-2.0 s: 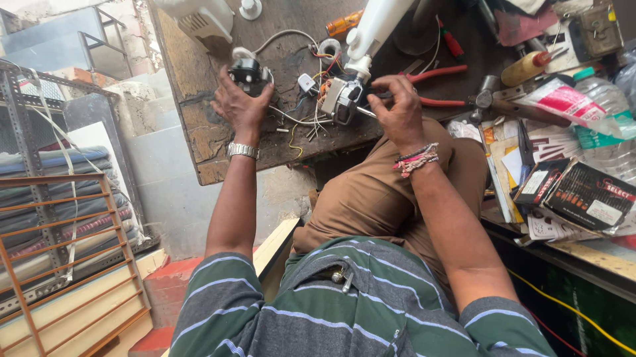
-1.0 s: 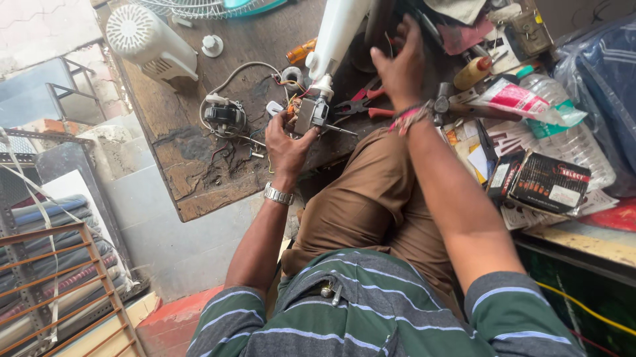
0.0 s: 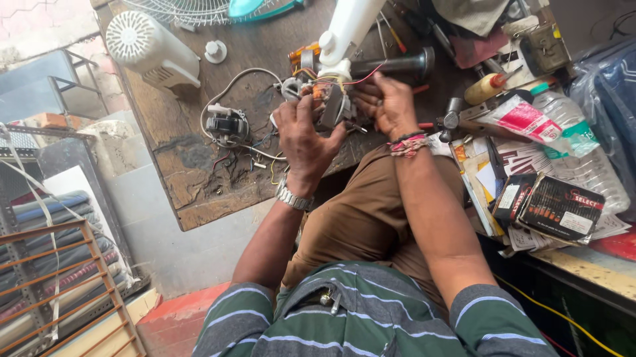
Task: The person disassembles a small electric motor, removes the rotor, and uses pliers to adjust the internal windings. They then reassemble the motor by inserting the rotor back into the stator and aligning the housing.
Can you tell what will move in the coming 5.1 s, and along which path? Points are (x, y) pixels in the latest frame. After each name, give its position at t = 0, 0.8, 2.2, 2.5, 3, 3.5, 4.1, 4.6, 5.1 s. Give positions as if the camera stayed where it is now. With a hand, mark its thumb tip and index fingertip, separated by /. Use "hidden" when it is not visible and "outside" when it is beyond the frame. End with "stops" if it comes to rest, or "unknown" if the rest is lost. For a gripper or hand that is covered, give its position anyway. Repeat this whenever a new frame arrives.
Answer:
motor stator with copper windings: (329, 103) (329, 114) (322, 115) (327, 116) (332, 108) (336, 106) stops
white table fan stand: (350, 25) (352, 41) (341, 43) stops
thick grey metal ring: (291, 88) (291, 88) (291, 88) (291, 88) (291, 88) (300, 92) (308, 122) (316, 128) (315, 130)
left hand: (339, 122)/(313, 92) (340, 130)/(317, 104) (333, 131)/(322, 106) (328, 135)/(325, 112) (321, 124)/(320, 103) (304, 108)/(291, 78) (320, 129)/(312, 99) (323, 138)/(315, 111) (329, 136)/(302, 96)
right hand: (377, 74)/(366, 76) (357, 117)/(363, 92) (365, 125)/(371, 99) (328, 133)/(344, 90) (323, 128)/(339, 89) (328, 134)/(346, 86) (330, 132)/(346, 86) (328, 132)/(344, 85) (326, 132)/(349, 80)

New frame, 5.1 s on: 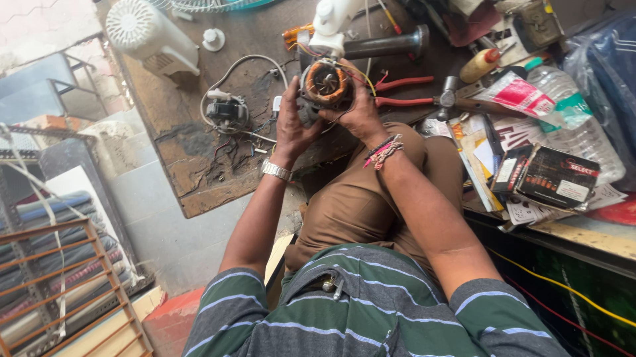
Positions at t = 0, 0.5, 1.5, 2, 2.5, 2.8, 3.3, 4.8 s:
motor end housing with black gearbox: (227, 111) (227, 111) (227, 111) (227, 111) (222, 111) (228, 113) (259, 88) (362, 58)
left hand: (323, 120)/(295, 80) (319, 126)/(287, 80) (364, 211)/(375, 169) (250, 141)/(238, 132) (236, 112)/(202, 100) (244, 115)/(209, 103) (274, 95)/(239, 77) (365, 83)/(348, 31)
right hand: (320, 115)/(341, 61) (336, 128)/(361, 78) (374, 143)/(334, 144) (339, 173)/(320, 166) (349, 139)/(343, 130) (368, 93)/(361, 87) (373, 72)/(369, 71) (360, 74)/(365, 56)

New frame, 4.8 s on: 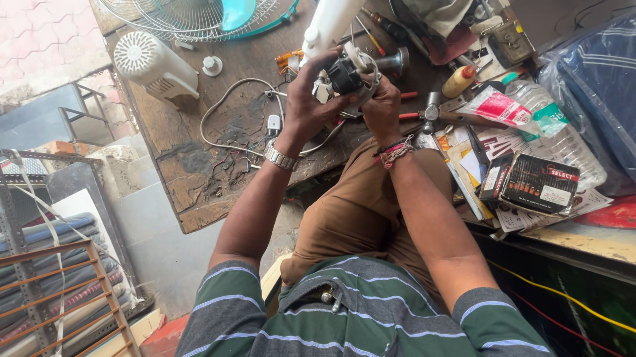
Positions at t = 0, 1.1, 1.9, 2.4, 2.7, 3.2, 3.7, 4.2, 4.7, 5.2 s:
motor end housing with black gearbox: (350, 75) (343, 79) (365, 88) (365, 96) (372, 105) (366, 110) (357, 112) (348, 107) (346, 108) (353, 112)
left hand: (354, 98)/(336, 51) (348, 98)/(332, 57) (364, 106)/(361, 66) (381, 116)/(390, 85) (364, 125)/(356, 88) (327, 124)/(307, 84) (324, 123)/(309, 86) (338, 134)/(309, 84) (343, 135)/(313, 84) (347, 135)/(340, 93)
right hand: (350, 90)/(354, 74) (373, 97)/(372, 73) (382, 88)/(381, 84) (407, 100)/(381, 93) (386, 99)/(382, 90) (379, 115)/(381, 91) (367, 121)/(374, 94) (353, 121)/(362, 92) (351, 116)/(358, 88) (370, 100)/(369, 95)

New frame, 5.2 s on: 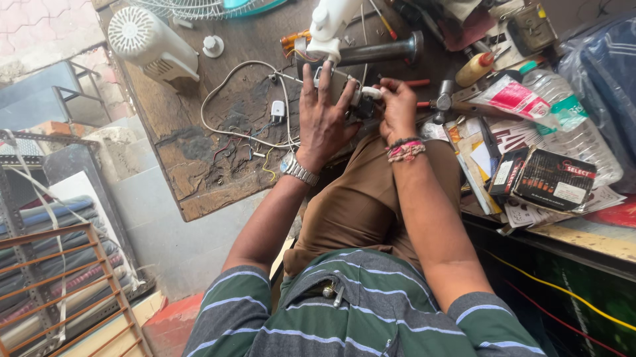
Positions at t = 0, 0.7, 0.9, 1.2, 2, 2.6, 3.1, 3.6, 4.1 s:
motor stator with copper windings: (336, 91) (336, 90) (327, 83) (307, 63) (318, 68) (318, 65) (315, 70) (289, 45) (293, 45)
motor end housing with black gearbox: (365, 102) (364, 99) (358, 92) (313, 31) (325, 30) (319, 38) (318, 40) (279, 17) (282, 15)
white table fan stand: (331, 20) (331, 20) (329, 16) (323, 7) hidden hidden hidden hidden hidden
red-handled pliers: (416, 94) (416, 94) (416, 94) (416, 94) (416, 94) (416, 94) (416, 94) (376, 99) (391, 86)
left hand: (357, 126)/(353, 81) (347, 114)/(333, 56) (345, 101)/(317, 40) (294, 46)/(281, 24) (288, 46)/(307, 38) (291, 40)/(308, 33) (286, 36)/(301, 31) (245, 8)/(295, 17) (250, 11)/(298, 17)
right hand: (381, 89)/(381, 83) (392, 82)/(386, 84) (405, 77)/(395, 79) (390, 84)/(408, 65) (319, 83)/(351, 1) (312, 89)/(344, 7) (332, 90)/(361, 15) (399, 117)/(394, 86) (393, 106)/(397, 71)

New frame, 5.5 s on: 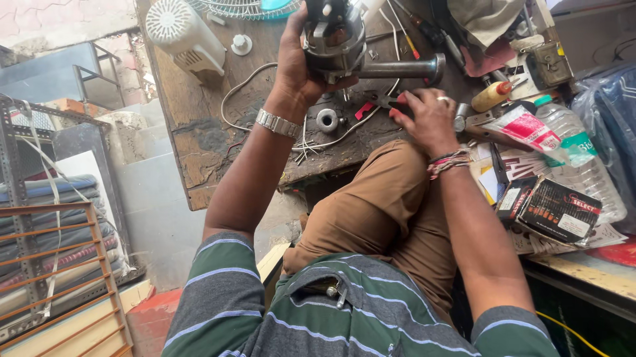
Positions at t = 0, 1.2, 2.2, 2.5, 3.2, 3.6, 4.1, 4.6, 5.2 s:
motor stator with copper windings: (335, 52) (348, 63) (317, 73) (316, 74) (326, 79) (332, 90) (313, 90) (303, 86) (309, 90)
motor end housing with black gearbox: (330, 18) (344, 28) (312, 46) (306, 47) (310, 50) (324, 66) (303, 70) (296, 66) (306, 70)
white table fan stand: hidden (377, 11) (356, 11) (356, 13) (370, 1) (387, 4) (388, 25) (375, 37) (390, 38)
red-handled pliers: (394, 102) (414, 100) stops
left hand: (301, 11)/(341, 21) (315, 30)/(342, 30) (288, 38)/(317, 44) (282, 41)/(313, 44) (282, 50)/(322, 52) (299, 56)/(321, 57) (275, 54)/(314, 59) (266, 55)/(301, 53) (279, 57)/(303, 56)
right hand: (396, 117)/(405, 95) (347, 110)/(356, 93) (343, 105)/(350, 81) (337, 95)/(340, 86) (354, 69)/(330, 65) (366, 61)/(366, 60) (370, 78)/(389, 55) (369, 92)/(381, 62) (334, 121)/(335, 99)

